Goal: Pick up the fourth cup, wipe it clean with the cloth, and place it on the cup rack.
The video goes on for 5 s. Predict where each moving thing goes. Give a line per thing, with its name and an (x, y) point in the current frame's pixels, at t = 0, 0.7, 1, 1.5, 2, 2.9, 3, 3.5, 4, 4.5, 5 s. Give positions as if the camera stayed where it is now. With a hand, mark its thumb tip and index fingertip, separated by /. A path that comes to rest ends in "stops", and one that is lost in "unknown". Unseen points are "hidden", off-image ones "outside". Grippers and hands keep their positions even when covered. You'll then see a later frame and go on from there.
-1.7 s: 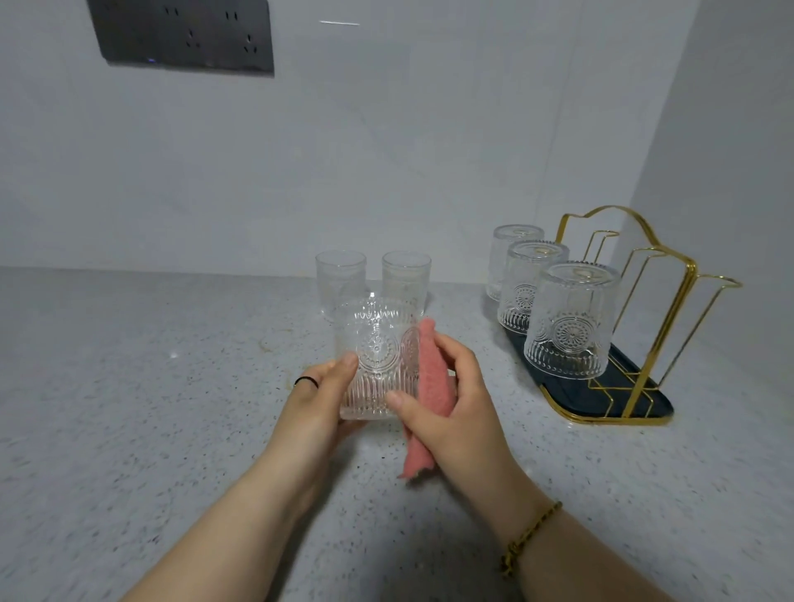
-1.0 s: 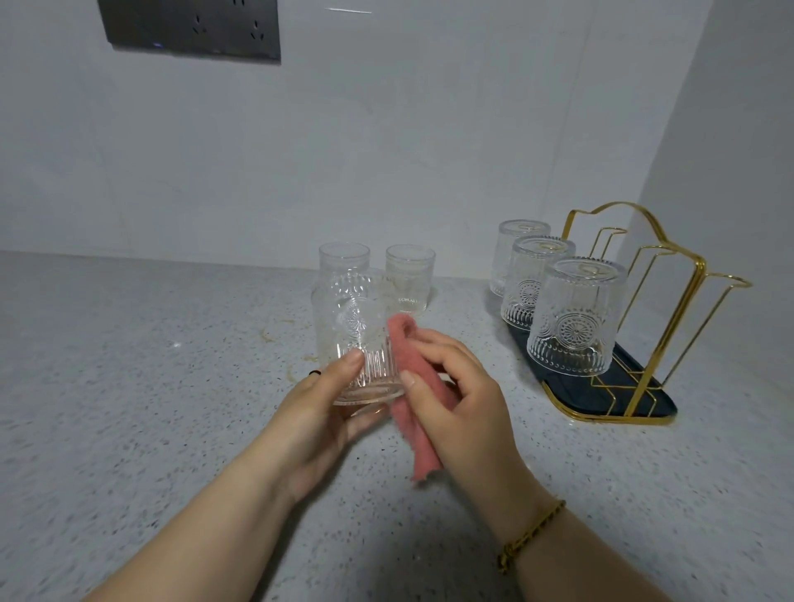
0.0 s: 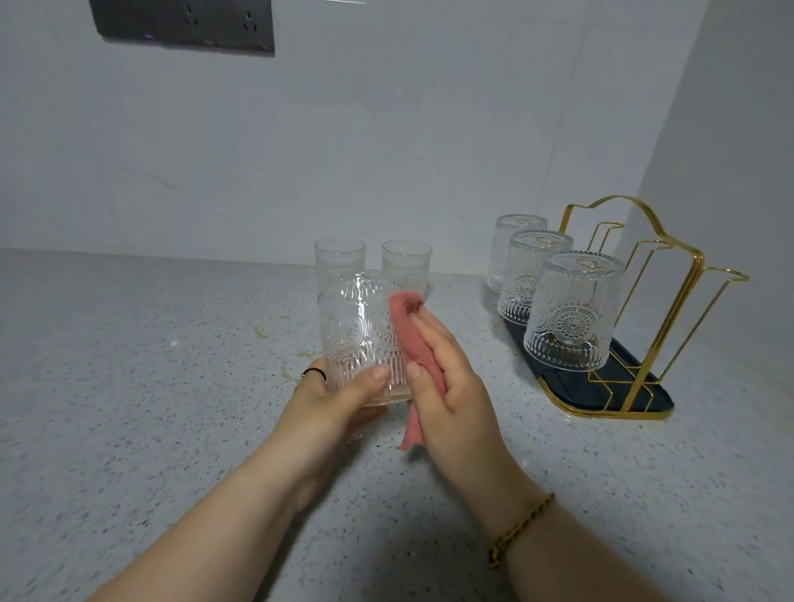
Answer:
clear embossed glass cup: (363, 339) (365, 336) (373, 339) (366, 347) (372, 345) (355, 342) (383, 348) (363, 338) (363, 333) (384, 343) (377, 342)
pink and green cloth: (417, 362) (422, 366) (430, 368) (420, 380) (426, 356) (399, 369) (433, 348) (415, 363) (416, 373) (441, 348) (432, 353)
left hand: (407, 370)/(391, 353) (396, 379)/(395, 367) (406, 380)/(377, 351) (410, 377)/(384, 353) (391, 367)/(389, 351) (390, 360)/(370, 352) (413, 379)/(378, 355) (378, 360)/(375, 344) (362, 347)/(368, 346) (405, 384)/(408, 365) (401, 379)/(399, 364)
right hand: (404, 357)/(403, 302) (408, 354)/(401, 311) (413, 358)/(406, 313) (408, 354)/(400, 335) (404, 351)/(402, 295) (387, 369)/(379, 305) (420, 347)/(421, 284) (406, 360)/(398, 302) (393, 366)/(400, 311) (419, 345)/(424, 283) (412, 343)/(411, 288)

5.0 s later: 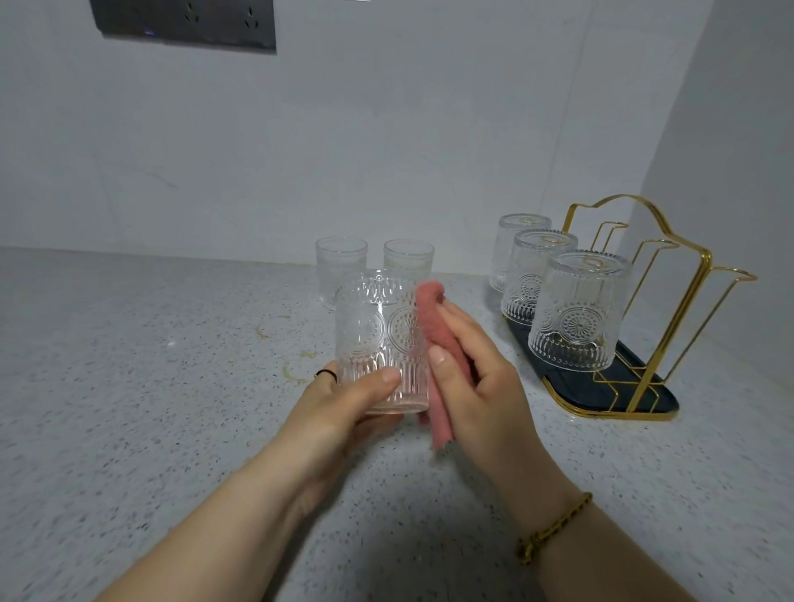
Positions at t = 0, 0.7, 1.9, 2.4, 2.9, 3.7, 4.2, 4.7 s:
clear embossed glass cup: (382, 343) (364, 330) (384, 336) (386, 353) (388, 348) (375, 354) (353, 336) (396, 359)
pink and green cloth: (439, 354) (416, 375) (443, 365) (447, 360) (452, 356) (433, 368) (412, 383) (483, 341)
left hand: (407, 380)/(404, 365) (370, 342)/(378, 348) (384, 366)/(382, 345) (415, 393)/(419, 366) (410, 399)/(411, 364) (426, 371)/(410, 357) (377, 362)/(379, 344) (395, 400)/(381, 343)
right hand: (419, 343)/(418, 288) (402, 373)/(396, 318) (421, 353)/(420, 312) (429, 348)/(417, 302) (434, 349)/(424, 298) (414, 362)/(414, 303) (409, 371)/(384, 324) (477, 321)/(487, 287)

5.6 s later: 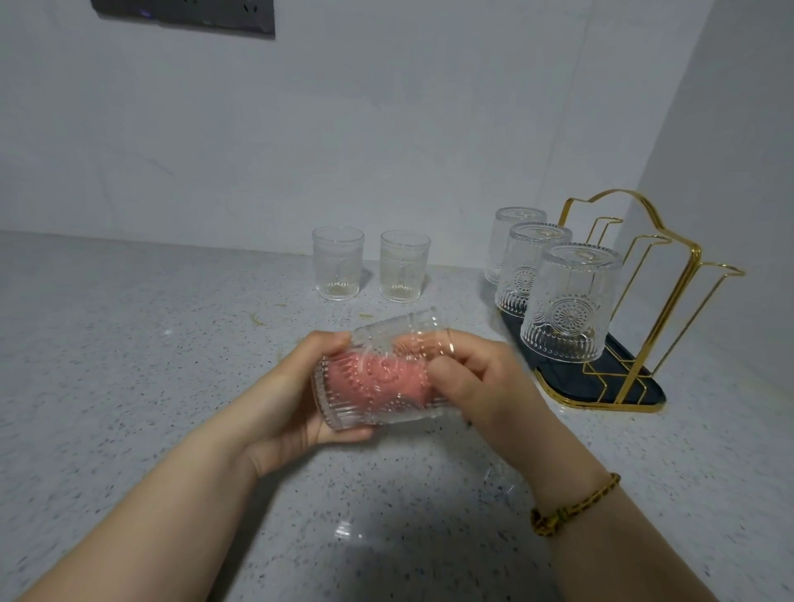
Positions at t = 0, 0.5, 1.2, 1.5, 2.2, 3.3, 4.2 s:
clear embossed glass cup: (387, 372) (406, 373) (401, 383) (392, 378) (392, 383) (363, 355) (364, 352)
pink and green cloth: (382, 381) (401, 371) (398, 379) (393, 388) (387, 379) (397, 368) (453, 353)
left hand: (367, 337)/(382, 362) (383, 414)/(383, 323) (380, 390)/(400, 360) (390, 346)/(401, 369) (364, 380)/(392, 362) (336, 328)/(360, 326) (329, 316)/(359, 319)
right hand: (412, 368)/(381, 352) (392, 370)/(398, 364) (374, 419)/(347, 371) (382, 431)/(346, 380) (376, 417)/(349, 369) (372, 402)/(376, 360) (502, 294)/(444, 312)

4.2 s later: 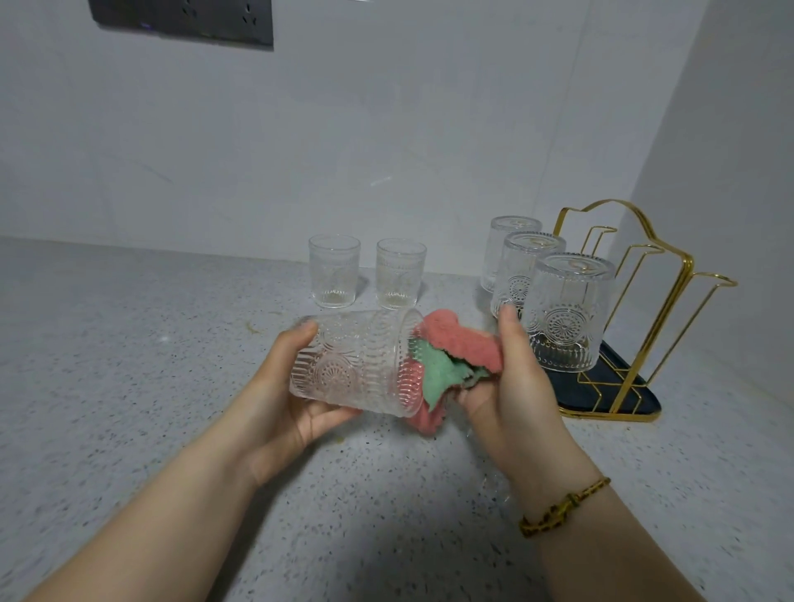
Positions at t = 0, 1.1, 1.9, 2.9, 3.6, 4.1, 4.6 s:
clear embossed glass cup: (357, 361) (382, 376) (368, 400) (373, 390) (376, 384) (332, 333) (363, 336)
pink and green cloth: (447, 362) (426, 429) (424, 382) (429, 390) (432, 397) (410, 391) (424, 387)
left hand: (322, 325)/(353, 328) (352, 343)/(398, 355) (328, 332)/(379, 365) (326, 329)/(377, 351) (339, 339)/(381, 352) (305, 309)/(323, 300) (357, 362)/(366, 315)
right hand: (495, 303)/(438, 321) (417, 348)/(403, 354) (405, 357)/(407, 348) (413, 348)/(413, 343) (416, 347)/(418, 347) (429, 347)/(418, 350) (437, 342)/(433, 338)

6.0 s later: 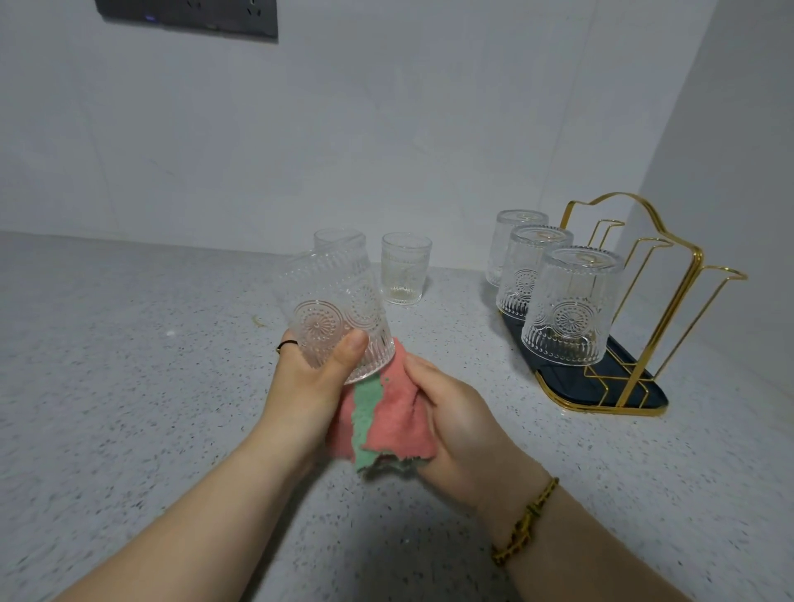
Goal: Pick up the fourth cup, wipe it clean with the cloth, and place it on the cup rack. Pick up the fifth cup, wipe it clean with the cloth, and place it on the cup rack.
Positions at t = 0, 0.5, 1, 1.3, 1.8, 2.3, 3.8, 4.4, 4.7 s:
clear embossed glass cup: (335, 317) (343, 316) (376, 320) (369, 314) (429, 256) (656, 121) (608, 253) (609, 245) (609, 245)
pink and green cloth: (382, 413) (390, 405) (435, 369) (429, 368) (643, 359) (707, 385) (674, 394) (687, 395) (690, 396)
left hand: (394, 321)/(355, 325) (397, 368)/(334, 315) (399, 360)/(341, 308) (354, 336)/(323, 305) (401, 264)/(377, 230) (650, 94)/(601, 72) (626, 243)/(616, 208) (654, 206)/(633, 193) (653, 142)/(644, 134)
right hand: (395, 353)/(359, 349) (388, 359)/(375, 330) (446, 332)/(439, 314) (445, 329)/(441, 306) (654, 309)/(665, 293) (715, 343)/(724, 333) (667, 355)/(664, 355) (680, 348)/(684, 347) (706, 339)/(689, 342)

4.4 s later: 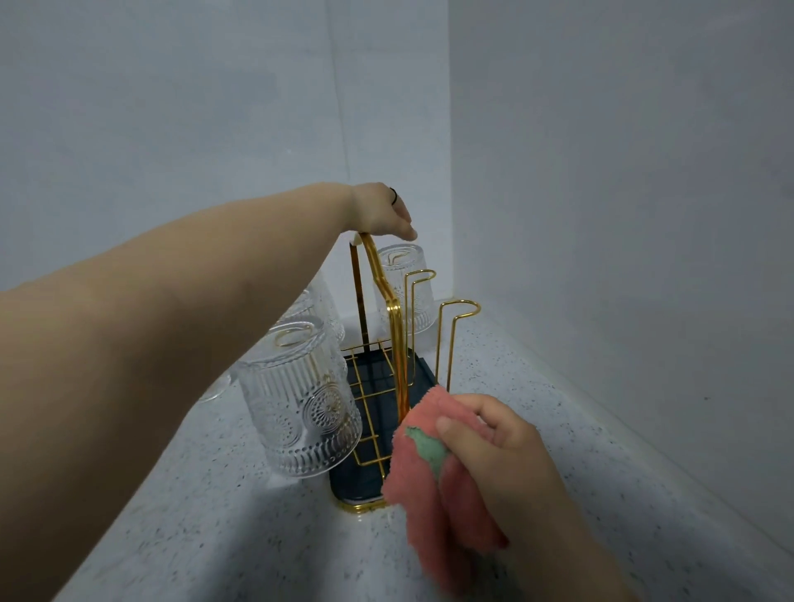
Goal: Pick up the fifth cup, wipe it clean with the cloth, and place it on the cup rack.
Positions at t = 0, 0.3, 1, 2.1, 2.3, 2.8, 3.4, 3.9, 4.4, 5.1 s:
clear embossed glass cup: (213, 387) (213, 387) (213, 387) (91, 378) (73, 382) outside outside outside outside outside
pink and green cloth: (440, 478) (443, 478) (151, 509) (169, 507) (164, 511) (97, 562) outside outside outside outside
left hand: (418, 232)/(408, 219) (331, 181)/(338, 169) outside (129, 378)/(67, 375) (108, 382)/(54, 375) outside outside outside outside outside
right hand: (434, 412)/(428, 414) (445, 400)/(438, 403) (163, 452)/(149, 425) (186, 458)/(182, 457) (182, 458)/(175, 460) (95, 492)/(84, 490) outside outside outside (152, 523)/(201, 470)

